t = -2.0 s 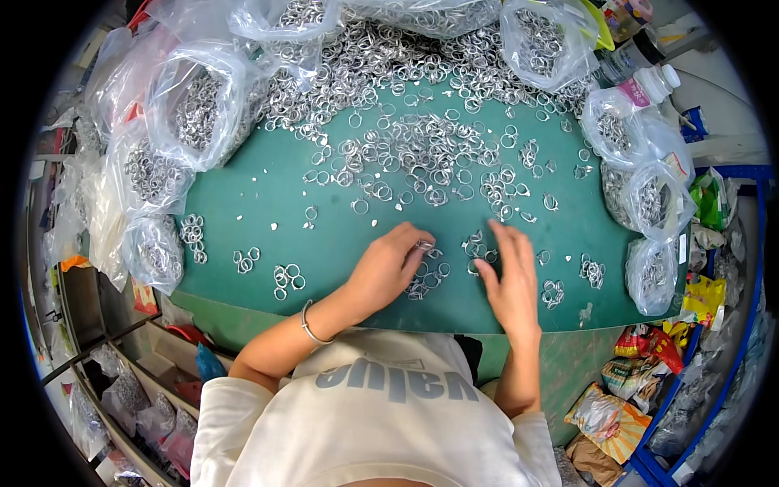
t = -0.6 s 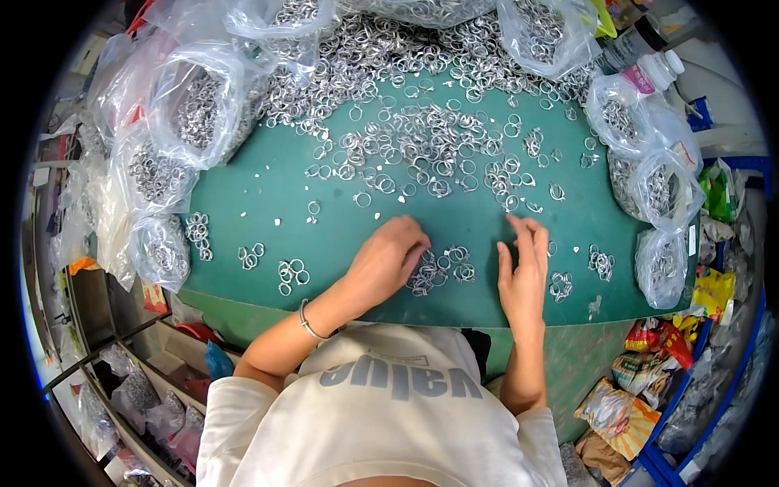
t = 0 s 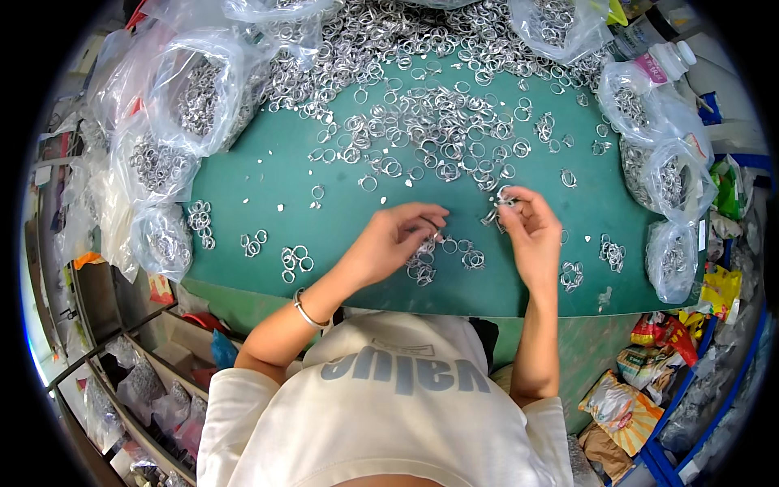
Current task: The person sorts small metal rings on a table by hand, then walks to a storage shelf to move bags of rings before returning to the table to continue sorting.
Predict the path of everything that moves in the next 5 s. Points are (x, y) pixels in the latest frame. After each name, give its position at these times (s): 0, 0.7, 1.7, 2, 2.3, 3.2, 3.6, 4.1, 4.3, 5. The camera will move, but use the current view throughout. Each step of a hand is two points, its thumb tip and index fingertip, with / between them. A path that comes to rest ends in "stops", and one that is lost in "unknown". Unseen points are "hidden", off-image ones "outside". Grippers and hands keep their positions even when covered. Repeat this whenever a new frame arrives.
silver metal ring: (504, 195) (490, 207) (504, 227) (488, 234) (430, 118) hidden hidden hidden hidden hidden
left hand: (424, 236)/(446, 215) (422, 240)/(453, 216) (444, 251)/(464, 240) (473, 238)/(478, 232) (424, 113)/(432, 112) (498, 194)/(523, 171) (463, 161)/(493, 138) (525, 145)/(535, 122) (498, 172)/(509, 150) (488, 197)/(498, 184)
right hand: (502, 204)/(506, 189) (522, 233)/(521, 211) (504, 245)/(509, 229) (492, 248)/(495, 225) (516, 230)/(517, 212) (550, 200)/(559, 179) (522, 224)/(524, 200) (553, 183)/(560, 174) (526, 220)/(529, 200) (599, 226)/(602, 219)

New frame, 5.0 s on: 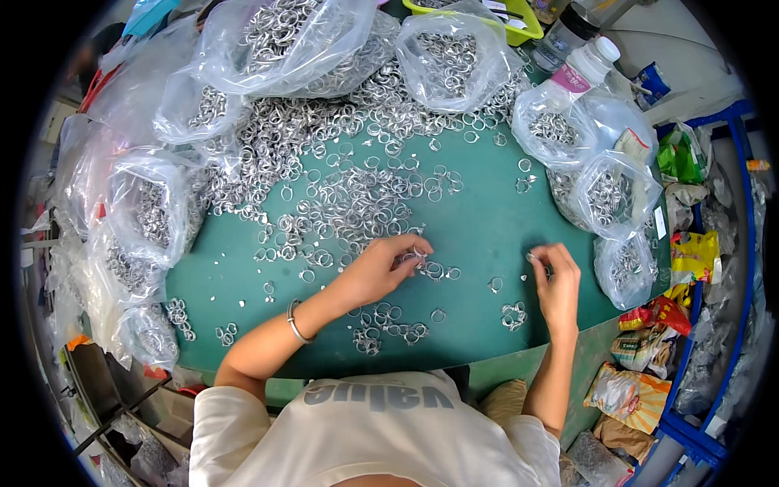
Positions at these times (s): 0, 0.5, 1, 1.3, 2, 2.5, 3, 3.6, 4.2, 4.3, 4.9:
silver metal ring: hidden (435, 266) (432, 285) (427, 293) (410, 278) (416, 286) outside hidden hidden hidden hidden
left hand: (419, 262)/(427, 247) (410, 270)/(427, 252) (395, 275)/(411, 248) (400, 289)/(414, 272) (399, 277)/(407, 260) (404, 288)/(411, 277) (406, 288)/(411, 282) (418, 314)/(431, 301) (371, 202)/(381, 182) (376, 207)/(386, 184) (405, 280)/(417, 257)
right hand: (537, 260)/(538, 252) (458, 271)/(457, 246) (441, 298)/(438, 279) (439, 304)/(436, 285) (415, 291)/(416, 278) (422, 294)/(419, 285) outside (452, 213)/(450, 177) (441, 289)/(434, 257) (444, 285)/(437, 253) (450, 244)/(447, 218)

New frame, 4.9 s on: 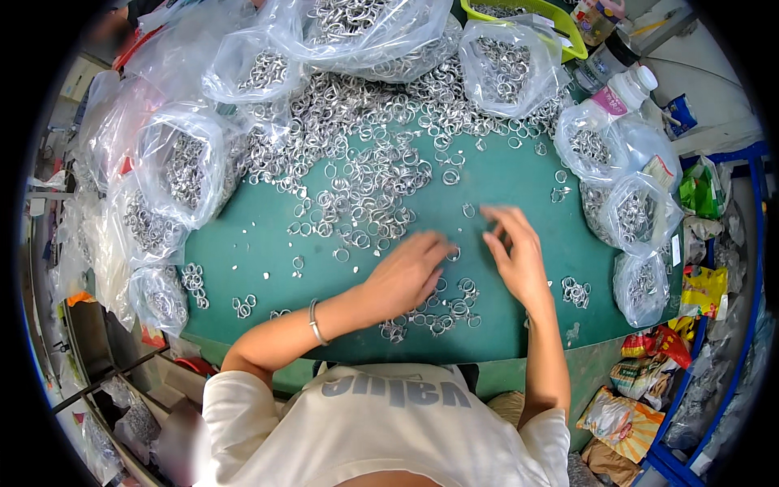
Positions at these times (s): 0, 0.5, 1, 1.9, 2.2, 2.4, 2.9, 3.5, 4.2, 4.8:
silver metal ring: hidden hidden (435, 211) (234, 302) (199, 274) hidden hidden hidden hidden hidden
silver metal ring: hidden hidden hidden hidden hidden hidden hidden hidden (436, 236) (384, 238)
left hand: (438, 272)/(453, 251) (436, 211)/(443, 192) (428, 219)/(432, 210) (230, 302)/(227, 291) (206, 291)/(196, 274) (234, 280)/(224, 255) (410, 226)/(416, 197) (364, 186)/(360, 172) (421, 260)/(432, 239) (379, 248)/(387, 232)
right hand: (485, 242)/(485, 217) (476, 226)/(476, 206) (480, 207)/(477, 196) (444, 272)/(436, 260) (466, 264)/(460, 250) (474, 206)/(469, 184) (464, 215)/(463, 206) (452, 193)/(456, 173) (482, 279)/(481, 255) (458, 294)/(460, 267)

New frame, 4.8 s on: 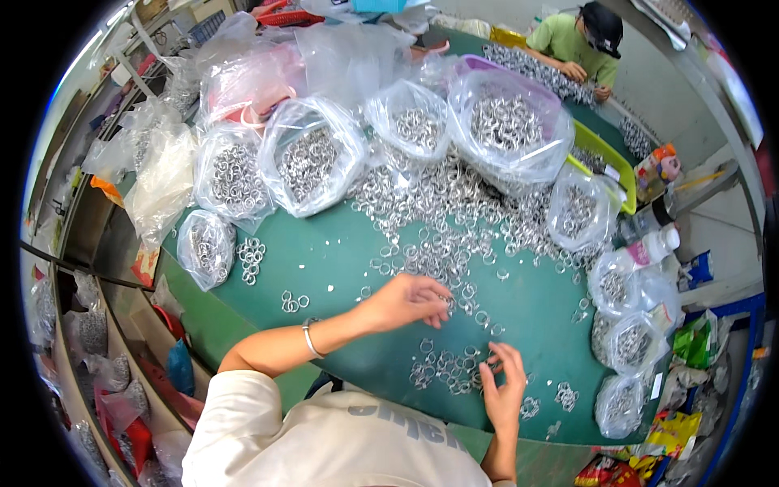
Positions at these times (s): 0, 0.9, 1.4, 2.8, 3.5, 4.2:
silver metal ring: (448, 302) (449, 247) hidden hidden hidden hidden
left hand: (444, 307)/(450, 299) (440, 265)/(452, 250) (379, 231)/(381, 208) (368, 334)/(374, 325) (362, 371)/(378, 371) (190, 314)/(196, 300)
right hand: (481, 366)/(491, 345) (485, 362)/(484, 353) (495, 366)/(495, 357) (607, 405)/(614, 409) (350, 388)/(347, 383) (190, 324)/(183, 315)

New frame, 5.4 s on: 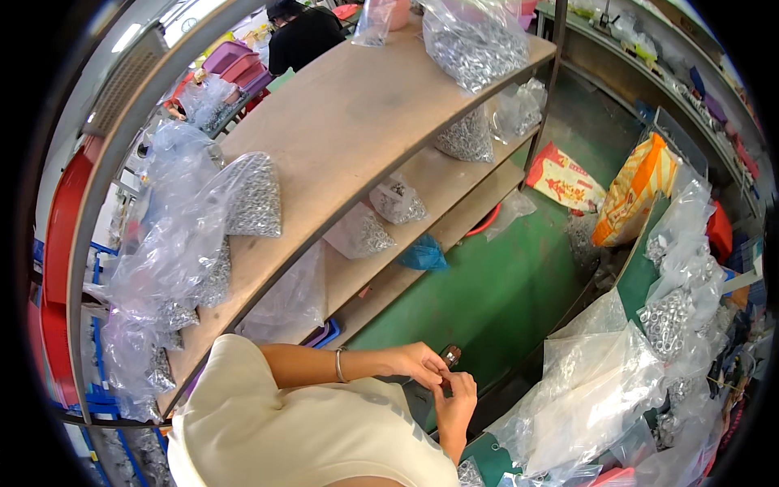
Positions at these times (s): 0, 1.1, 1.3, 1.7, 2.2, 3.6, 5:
left hand: (439, 381)/(448, 380) (344, 252)/(338, 264) (340, 252)/(336, 264) (338, 258)/(340, 265) (424, 174)/(424, 172) (453, 278)/(460, 261) (428, 482)/(433, 485)
right hand: (435, 384)/(444, 372) (385, 400)/(405, 397) (385, 398)/(405, 396) (385, 398)/(403, 394) (388, 391)/(407, 389) (412, 389)/(425, 387) outside

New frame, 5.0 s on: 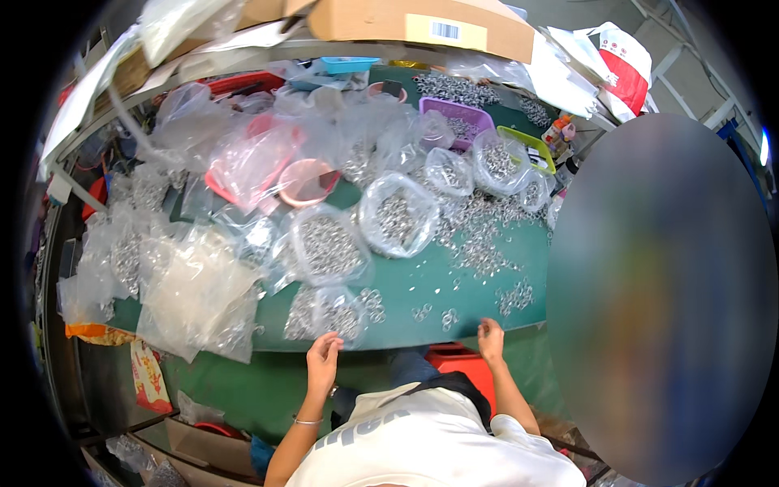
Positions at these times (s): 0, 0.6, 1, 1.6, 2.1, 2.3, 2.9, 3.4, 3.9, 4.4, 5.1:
left hand: (336, 343)/(338, 334) (441, 308)/(443, 297) (462, 302)/(461, 289) (466, 282)/(466, 267) (471, 281)/(471, 268) (501, 349)/(499, 348) (475, 343)/(472, 342) (496, 269)/(495, 262) (511, 269)/(513, 258) (498, 267)/(500, 256) (506, 267)/(509, 257)
right hand: (479, 326)/(481, 318) (498, 278)/(499, 266) (489, 265)/(488, 255) (506, 265)/(504, 250) (513, 252)/(513, 246) (508, 269)/(511, 264) (514, 264)/(514, 262) (514, 260)/(512, 255) (545, 240)/(545, 240) (546, 244)/(547, 238) (538, 255)/(541, 248)

